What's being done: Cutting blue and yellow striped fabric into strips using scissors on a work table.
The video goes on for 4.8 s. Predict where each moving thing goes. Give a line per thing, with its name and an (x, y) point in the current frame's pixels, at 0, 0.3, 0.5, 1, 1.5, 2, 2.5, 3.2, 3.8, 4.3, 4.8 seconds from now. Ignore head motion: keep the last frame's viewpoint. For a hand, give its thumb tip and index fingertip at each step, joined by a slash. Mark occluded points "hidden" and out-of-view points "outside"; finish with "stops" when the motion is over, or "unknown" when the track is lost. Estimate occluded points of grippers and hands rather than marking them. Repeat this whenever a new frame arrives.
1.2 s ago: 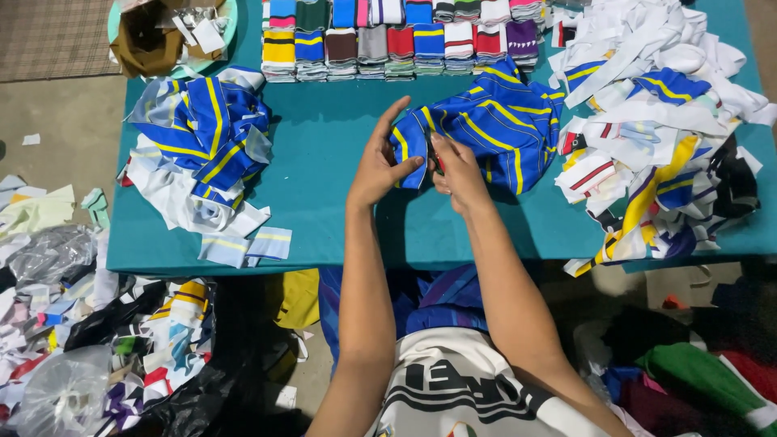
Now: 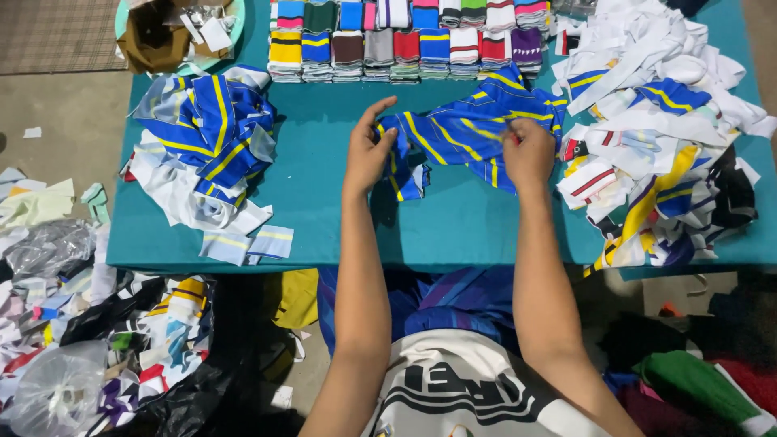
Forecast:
small red-handled scissors: (512, 136) (511, 129) (445, 166) (436, 162) (436, 161) (436, 157) (434, 158) (436, 157) (433, 158) (431, 156) (429, 151)
left hand: (398, 134)/(399, 100) (408, 132)/(405, 95) (423, 141)/(414, 92) (420, 144)/(408, 90) (420, 146)/(407, 91) (428, 150)/(412, 89) (429, 154)/(414, 91) (431, 164)/(420, 98) (413, 146)/(411, 110) (416, 154)/(414, 113) (416, 157)/(417, 109)
right hand: (507, 134)/(508, 128) (502, 116)/(502, 115) (450, 142)/(433, 161) (431, 139)/(428, 173) (435, 140)/(430, 171) (433, 135)/(430, 169) (433, 137)/(432, 170) (435, 135)/(431, 165) (431, 134)/(424, 165) stops

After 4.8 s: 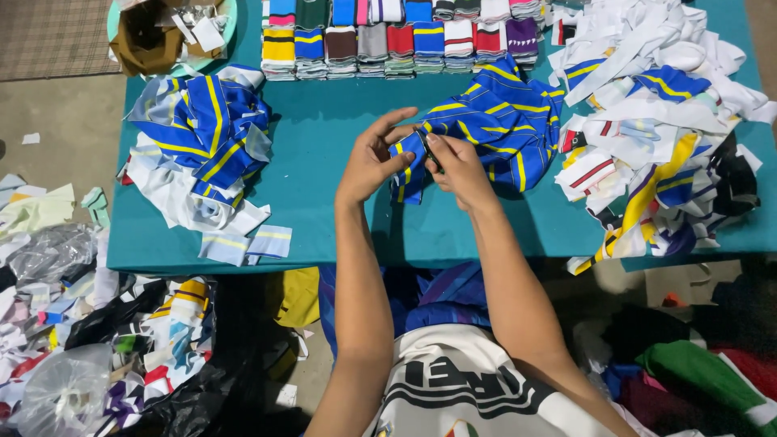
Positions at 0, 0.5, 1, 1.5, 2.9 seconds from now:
blue and yellow striped fabric: (492, 125) (487, 121) (489, 115) (488, 120) (442, 126)
small red-handled scissors: (429, 148) (483, 143) (486, 142) (469, 158) (524, 145)
small blue and yellow fabric strip: hidden (405, 188) (285, 118) (273, 156) (273, 156)
left hand: (415, 154)/(415, 106) (413, 179)/(402, 140) (280, 131)/(274, 109) (404, 159)/(416, 134) (378, 146)/(367, 120)
right hand: (426, 132)/(425, 162) (461, 160)/(486, 137) (480, 144)/(486, 141) (449, 161)/(468, 121) (724, 52)/(691, 31)

